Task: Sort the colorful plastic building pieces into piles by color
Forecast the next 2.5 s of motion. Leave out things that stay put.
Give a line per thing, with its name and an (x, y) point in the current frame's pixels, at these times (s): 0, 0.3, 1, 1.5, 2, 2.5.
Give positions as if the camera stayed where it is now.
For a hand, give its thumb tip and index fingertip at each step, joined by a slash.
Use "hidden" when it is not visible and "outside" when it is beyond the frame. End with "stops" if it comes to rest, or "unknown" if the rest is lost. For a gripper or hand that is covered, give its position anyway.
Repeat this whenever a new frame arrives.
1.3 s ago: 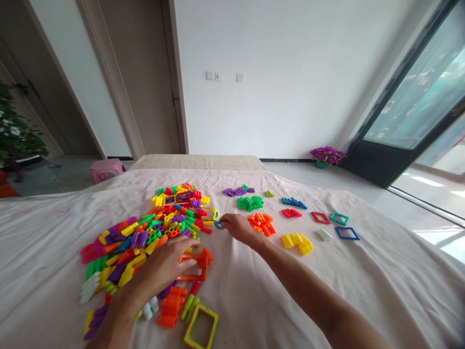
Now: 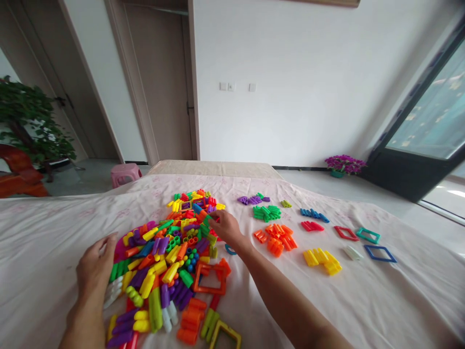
blue tube block: (198, 208) (194, 208) (195, 223) (214, 229) (262, 211) (310, 212)
orange tube block: (203, 216) (199, 218) (198, 230) (212, 239) (219, 248) (223, 244)
green tube block: (206, 225) (205, 226) (267, 208) hidden hidden hidden
right hand: (210, 221)/(209, 219) (206, 218)/(207, 223) (267, 207)/(267, 209) (250, 209)/(246, 209) (260, 210)/(256, 212) (315, 207)/(315, 204)

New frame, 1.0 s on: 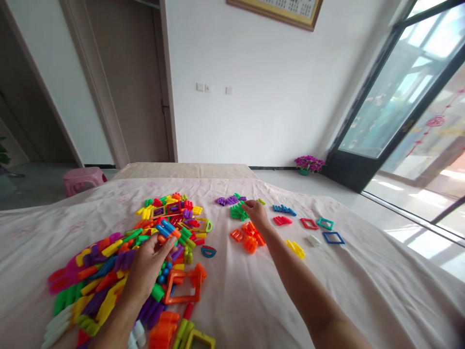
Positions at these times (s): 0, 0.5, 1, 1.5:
blue tube block: (166, 229) (187, 233) (236, 211) (280, 208)
orange tube block: (169, 237) (184, 244) (192, 253) (197, 248)
left hand: (176, 238)/(172, 241) (191, 244)/(190, 243) (200, 258)/(197, 254) (201, 252)/(194, 244)
right hand: (242, 206)/(242, 208) (225, 210)/(222, 210) (234, 210)/(231, 211) (283, 203)/(284, 200)

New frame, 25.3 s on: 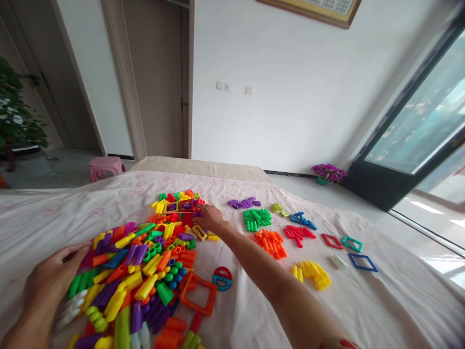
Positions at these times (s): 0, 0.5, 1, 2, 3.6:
orange square frame: (198, 293) (198, 293) (198, 293) (198, 293) (228, 270)
purple tube block: (200, 210) (239, 198) (248, 202) stops
yellow square frame: (214, 235) (214, 235) (214, 235) (222, 245) (234, 300)
right hand: (194, 220)/(197, 210) (239, 202)/(239, 194) (218, 216)/(214, 211) (225, 218)/(223, 229) (256, 277)/(247, 275)

